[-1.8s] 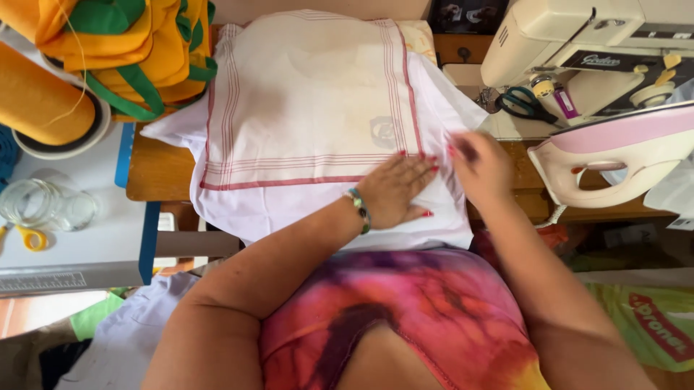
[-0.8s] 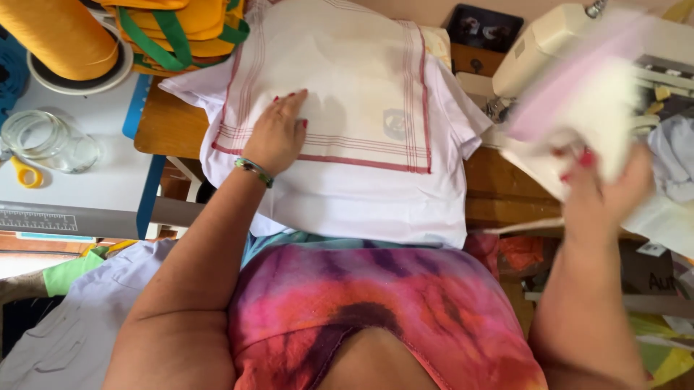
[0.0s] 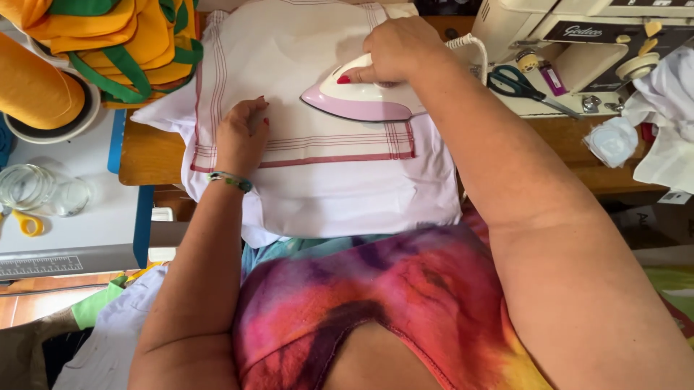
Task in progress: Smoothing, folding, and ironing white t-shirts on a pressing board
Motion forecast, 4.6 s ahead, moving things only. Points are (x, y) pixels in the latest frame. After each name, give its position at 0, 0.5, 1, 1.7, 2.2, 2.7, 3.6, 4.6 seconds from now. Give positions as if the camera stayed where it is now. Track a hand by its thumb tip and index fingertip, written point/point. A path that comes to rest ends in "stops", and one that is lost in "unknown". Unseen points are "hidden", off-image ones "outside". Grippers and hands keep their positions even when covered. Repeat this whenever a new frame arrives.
pink and white iron: (363, 93) (368, 132) (364, 96) (366, 128) (358, 86) (363, 102) (355, 104) (355, 124)
left hand: (259, 126)/(265, 105) (270, 128)/(271, 108) (272, 130)/(272, 112) (261, 123)/(270, 110) (263, 123)/(268, 111) (266, 121)/(267, 108) (267, 109)/(267, 108) (254, 109)/(251, 100)
right hand: (343, 82)/(381, 67) (351, 124)/(390, 109) (342, 79)/(373, 67) (345, 119)/(384, 101) (332, 77)/(366, 56) (336, 93)/(382, 82) (328, 93)/(366, 73) (327, 121)/(365, 101)

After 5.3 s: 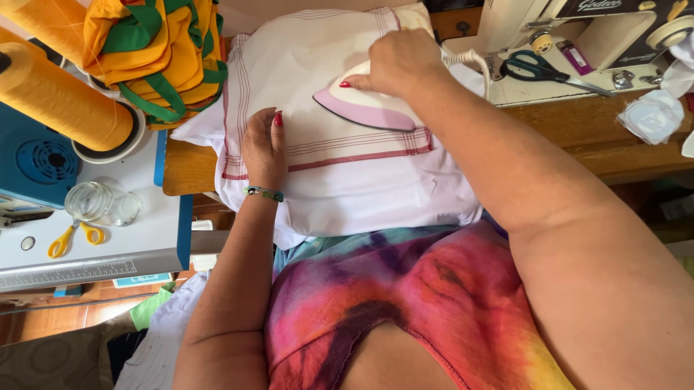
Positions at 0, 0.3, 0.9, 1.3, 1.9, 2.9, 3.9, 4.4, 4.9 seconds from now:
pink and white iron: (369, 102) (362, 88) (368, 101) (370, 104) (371, 108) (371, 115) (379, 131) (375, 116) (367, 96)
right hand: (342, 83)/(388, 70) (339, 78)/(377, 59) (342, 94)/(378, 73) (345, 98)/(380, 79) (346, 103)/(380, 82) (348, 107)/(392, 94) (352, 128)/(393, 110) (348, 111)/(385, 86) (340, 90)/(378, 66)

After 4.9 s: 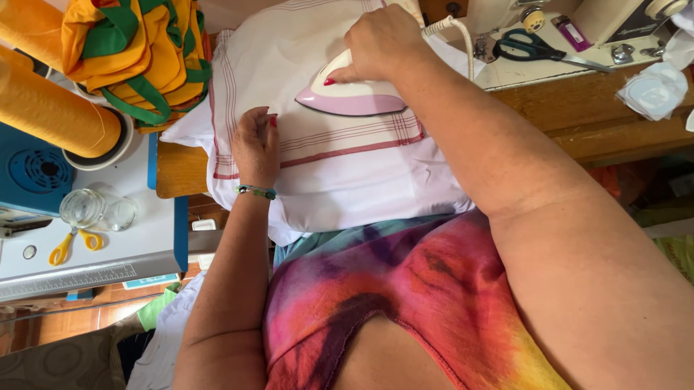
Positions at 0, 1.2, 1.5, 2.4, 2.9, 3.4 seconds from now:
pink and white iron: (354, 89) (350, 83) (351, 87) (607, 49) (610, 62) (610, 62)
white pressing cloth with red-striped border: (309, 80) (309, 80) (309, 80) (309, 80) (303, 67) (500, 127)
left hand: (269, 123)/(266, 110) (270, 127)/(266, 112) (272, 126)/(268, 111) (307, 167)/(315, 144) (273, 122)/(282, 105) (356, 260)/(379, 241)
right hand: (326, 85)/(364, 57) (323, 75)/(361, 54) (327, 81)/(367, 58) (625, 80)/(628, 76) (638, 114)/(657, 117) (525, 147)/(527, 103)

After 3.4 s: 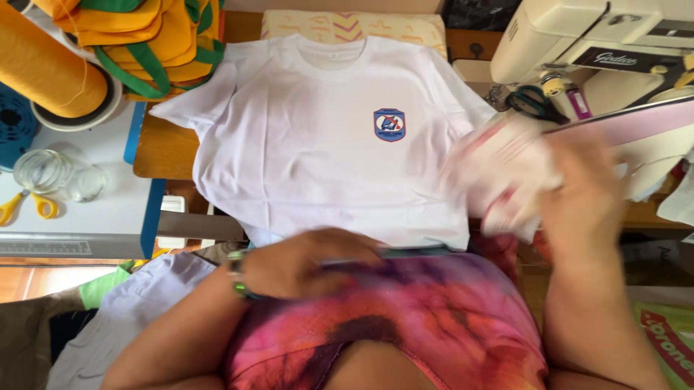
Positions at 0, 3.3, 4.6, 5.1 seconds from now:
white pressing cloth with red-striped border: (504, 173) hidden (511, 137) (511, 137)
white t-shirt with blue crest: (327, 141) (363, 91) (366, 63) (389, 90)
left hand: (349, 284)/(376, 268) outside unknown
right hand: (525, 199)/(536, 157) outside outside outside

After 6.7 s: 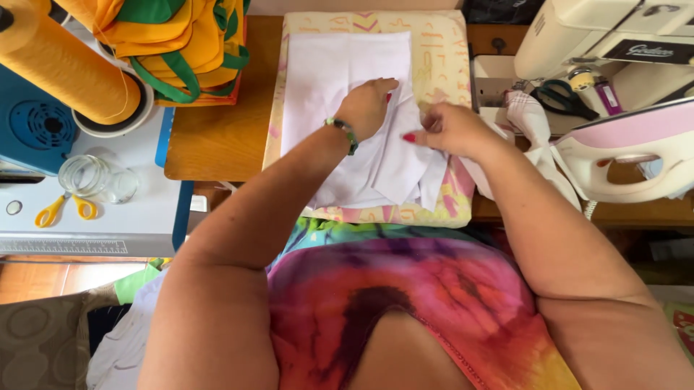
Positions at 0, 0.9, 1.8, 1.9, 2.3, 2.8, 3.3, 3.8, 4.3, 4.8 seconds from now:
left hand: (388, 92)/(400, 81) (416, 140)/(407, 106) (370, 129)/(355, 122) (371, 122)/(362, 116) (408, 197)/(406, 168) (412, 186)/(414, 183) (378, 133)/(362, 110) (374, 129)/(350, 141) (372, 119)/(372, 104) (401, 131)/(398, 103)
right hand: (407, 139)/(424, 127) (445, 115)/(463, 78) (390, 105)/(372, 97) (391, 110)/(376, 103) (386, 108)/(383, 105) (376, 99)/(378, 98) (377, 105)/(384, 101) (377, 96)/(394, 95) (424, 98)/(431, 101) (431, 117)/(449, 102)

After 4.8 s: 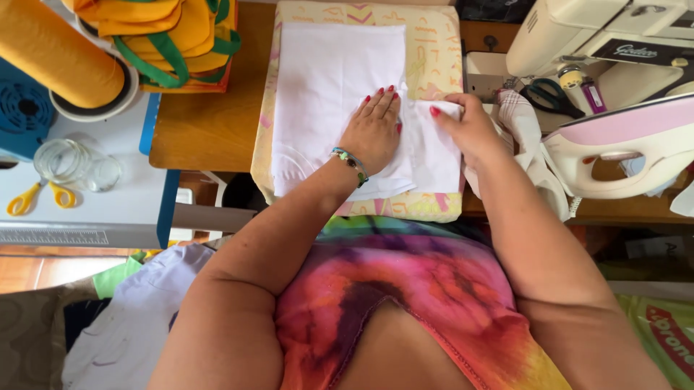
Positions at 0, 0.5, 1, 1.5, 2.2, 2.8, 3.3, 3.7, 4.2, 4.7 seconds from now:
white t-shirt with blue crest: (352, 112) (351, 111) (339, 112) (345, 111) (347, 80) (363, 130) (360, 122) (362, 90) (367, 91) (547, 206)
left hand: (398, 125)/(395, 97) (416, 154)/(401, 106) (406, 251)/(411, 205) (295, 188)/(308, 150) (309, 99)/(288, 90) (310, 155)/(284, 108) (312, 172)/(327, 141) (312, 69)/(300, 74) (309, 118)/(303, 82) (516, 207)/(534, 165)
right hand: (428, 111)/(446, 97) (460, 112)/(462, 96) (365, 136)/(366, 101) (404, 193)/(385, 160) (380, 81)/(396, 70) (417, 141)/(433, 114) (414, 166)/(412, 139) (403, 76)/(431, 53) (404, 101)/(430, 58) (580, 196)/(605, 122)

